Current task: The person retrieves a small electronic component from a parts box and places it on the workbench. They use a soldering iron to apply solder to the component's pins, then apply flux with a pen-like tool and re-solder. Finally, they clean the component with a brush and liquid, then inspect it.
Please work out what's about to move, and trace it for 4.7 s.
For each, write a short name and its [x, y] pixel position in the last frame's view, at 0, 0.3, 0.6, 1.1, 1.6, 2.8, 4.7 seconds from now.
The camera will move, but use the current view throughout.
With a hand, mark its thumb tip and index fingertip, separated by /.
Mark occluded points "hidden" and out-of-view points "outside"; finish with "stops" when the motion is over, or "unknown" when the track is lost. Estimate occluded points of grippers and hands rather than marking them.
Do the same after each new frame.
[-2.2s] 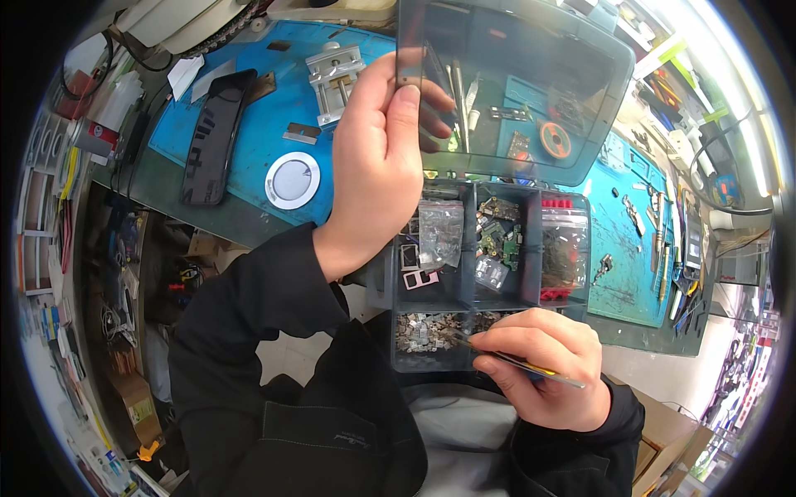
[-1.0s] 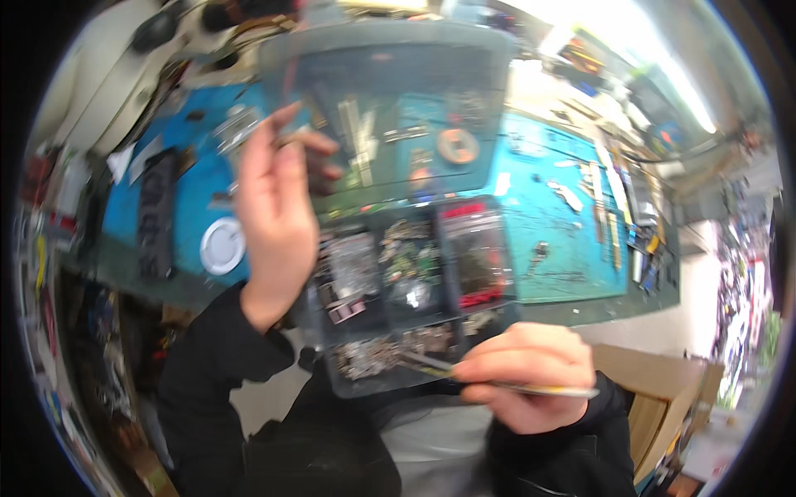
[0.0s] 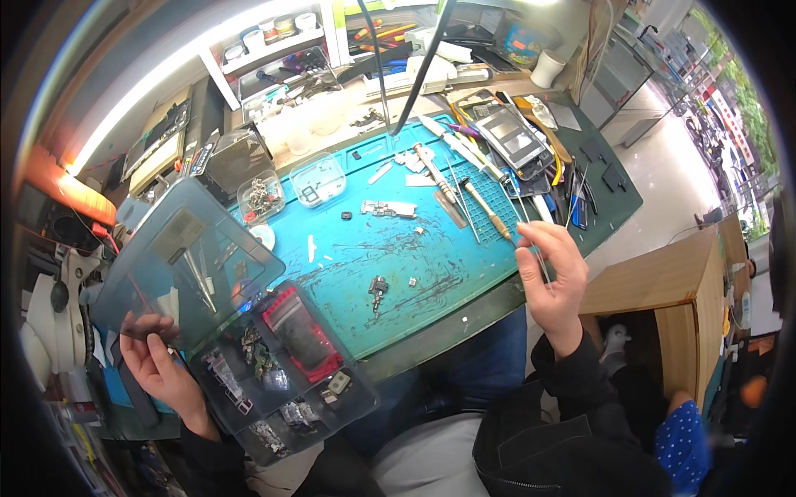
translucent grey plastic parts box with hinged lid: [276, 367] [275, 372] [275, 376] [273, 374] [343, 457] [316, 393] hidden
metal tweezers with yellow band: [532, 240] [511, 219] [502, 209] [508, 214] stops
left hand: [148, 336]/[130, 311] [142, 365]/[107, 350] [204, 443]/[162, 413] [284, 440]/[278, 424] outside [309, 429]/[313, 421] [317, 250]/[330, 247]
right hand: [516, 252]/[520, 224] [506, 243]/[506, 213] [513, 240]/[502, 221] [507, 239]/[506, 211] outside/[477, 449] [349, 407]/[360, 353] [378, 278]/[370, 263]

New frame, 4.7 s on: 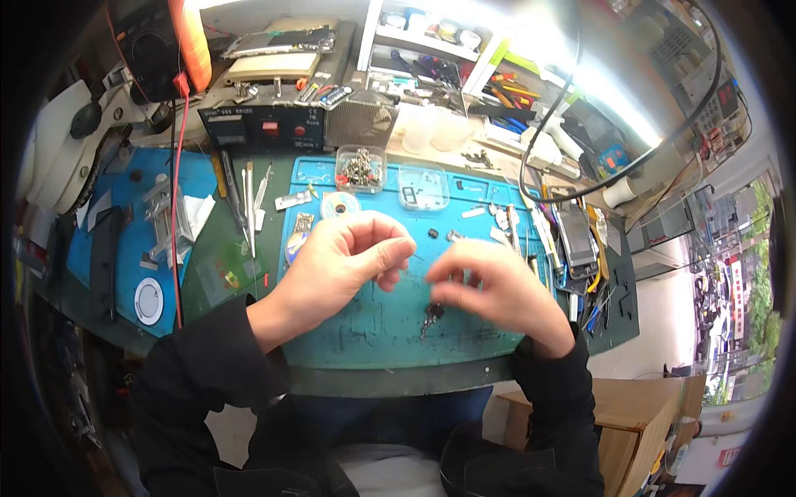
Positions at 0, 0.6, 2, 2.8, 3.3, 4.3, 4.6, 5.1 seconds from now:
small black flex cable component: [432, 316] [457, 242] [420, 232] [409, 232] [405, 232] [399, 238] stops
tiny silver metal part: hidden [407, 236] [396, 242] [379, 237] [373, 237] stops
left hand: [406, 250]/[413, 252] [391, 224]/[404, 237] [383, 243]/[392, 240] [365, 233]/[370, 210] [366, 240]/[371, 213] [363, 237]/[359, 198] [363, 240]/[357, 200] [362, 248]/[358, 204]
right hand: [436, 301]/[433, 284] [458, 268]/[453, 249] [423, 240]/[412, 233] [408, 240]/[394, 236] [404, 243]/[393, 238] [400, 248]/[389, 242] stops

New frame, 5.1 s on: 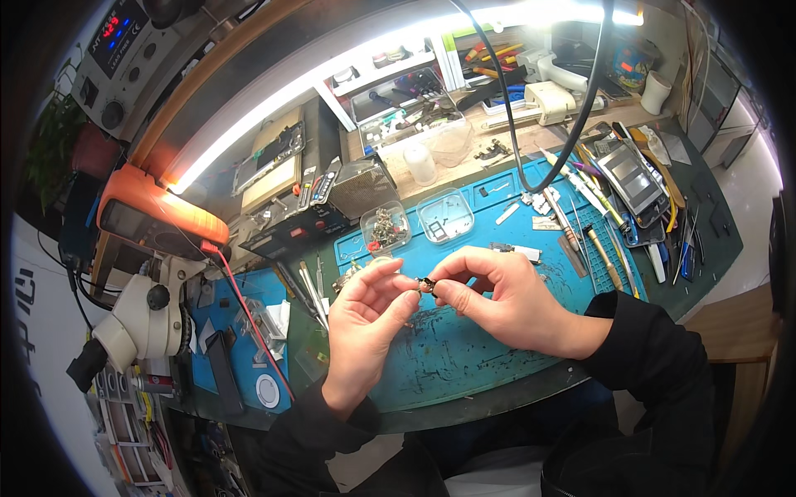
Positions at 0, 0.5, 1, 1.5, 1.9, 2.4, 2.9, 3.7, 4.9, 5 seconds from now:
small black flex cable component: [430, 285] [418, 284] [428, 287] [426, 288] [426, 289] [428, 292] [430, 295] [429, 295] [425, 301] [424, 301]
left hand: [412, 299]/[397, 260] [402, 289]/[386, 254] [411, 298]/[397, 259] [411, 297]/[396, 257] [414, 297]/[397, 258] [414, 299]/[396, 257] [416, 301]/[394, 257] [418, 299]/[412, 274] [413, 304]/[417, 293] [413, 304]/[417, 292]
right hand: [438, 292]/[430, 285] [435, 292]/[428, 282] [437, 297]/[434, 288] [442, 296]/[437, 292] [444, 296]/[436, 292] [438, 297]/[431, 290] [439, 300]/[433, 291] [439, 300]/[435, 291] [438, 308]/[430, 300] [439, 308]/[431, 300]

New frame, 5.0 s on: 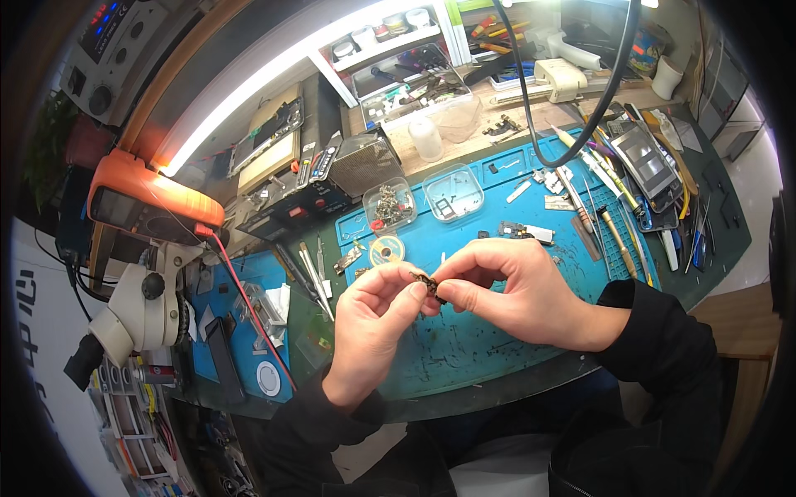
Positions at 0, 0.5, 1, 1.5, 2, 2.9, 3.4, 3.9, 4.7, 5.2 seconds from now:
small black flex cable component: [429, 285] [432, 285] [430, 288] [429, 289] [441, 285] [483, 307] [474, 318] stops
soldering iron with yellow and blue handle: hidden hidden hidden hidden hidden [586, 361] [547, 376] stops
left hand: [417, 287]/[421, 275] [419, 285]/[422, 278] [420, 290]/[419, 280] [419, 289]/[417, 279] [421, 281]/[422, 276] [466, 300]/[465, 295] [463, 316]/[459, 305] stops
right hand: [445, 291]/[436, 283] [447, 291]/[435, 283] [444, 295]/[433, 282] [442, 296]/[432, 277] [457, 94]/[447, 17] [570, 373]/[590, 327] [523, 391]/[544, 362] [519, 386]/[536, 360] [519, 381]/[528, 359] [520, 382]/[536, 357]

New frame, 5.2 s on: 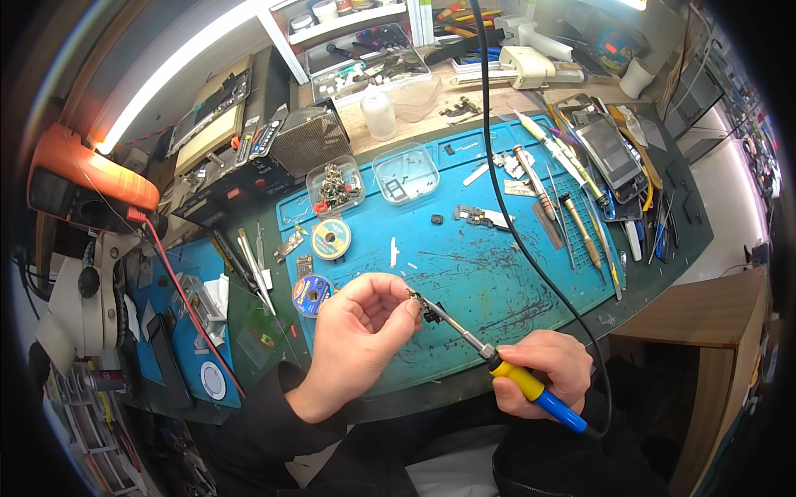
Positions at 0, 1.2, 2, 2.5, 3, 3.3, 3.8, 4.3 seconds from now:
small black flex cable component: [429, 308] [427, 307] [428, 307] [427, 307] [428, 307] [429, 308] [445, 332] [459, 326]
soldering iron with yellow and blue handle: [505, 369] [505, 370] [504, 369] [503, 369] [501, 368] [526, 345] [497, 323] [512, 323]
left hand: [414, 308]/[409, 296] [412, 306]/[408, 296] [412, 305]/[407, 293] [412, 305]/[407, 293] [412, 306]/[407, 294] [412, 306]/[406, 294] [430, 327]/[427, 313] [446, 333]/[439, 296]
right hand: [483, 377]/[500, 350] [482, 375]/[495, 349] [483, 375]/[496, 347] [482, 374]/[494, 348] [481, 374]/[493, 347] [493, 370]/[524, 324] [448, 359]/[453, 328] [451, 350]/[468, 323]

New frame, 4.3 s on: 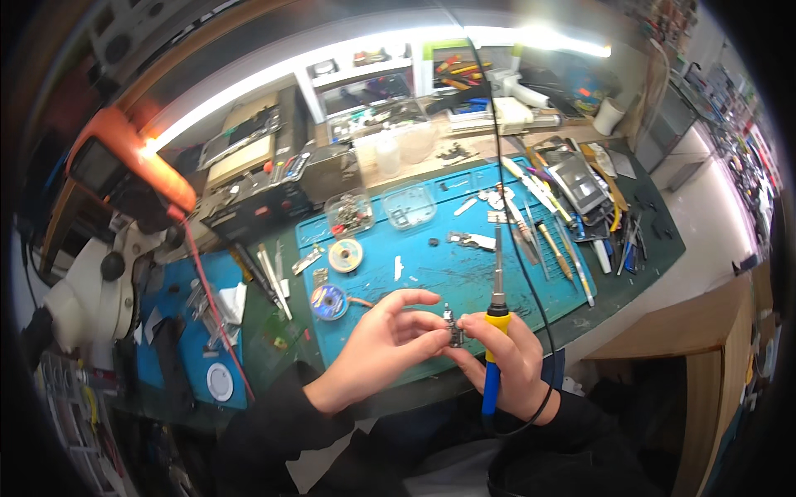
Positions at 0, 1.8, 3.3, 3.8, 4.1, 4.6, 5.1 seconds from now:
small black flex cable component: [453, 329] [412, 341] stops
soldering iron with yellow and blue handle: [498, 323] outside [654, 67] outside outside [509, 364] [506, 354]
left hand: [442, 334]/[436, 307] [370, 365]/[377, 357] [381, 326]/[379, 316] [380, 315]/[379, 309] [381, 319]/[380, 312] [393, 336]/[393, 327] [390, 345]/[397, 331]
right hand: [447, 352]/[461, 319] outside [644, 75]/[641, 59] outside outside [496, 365]/[501, 347] [500, 350]/[496, 341]

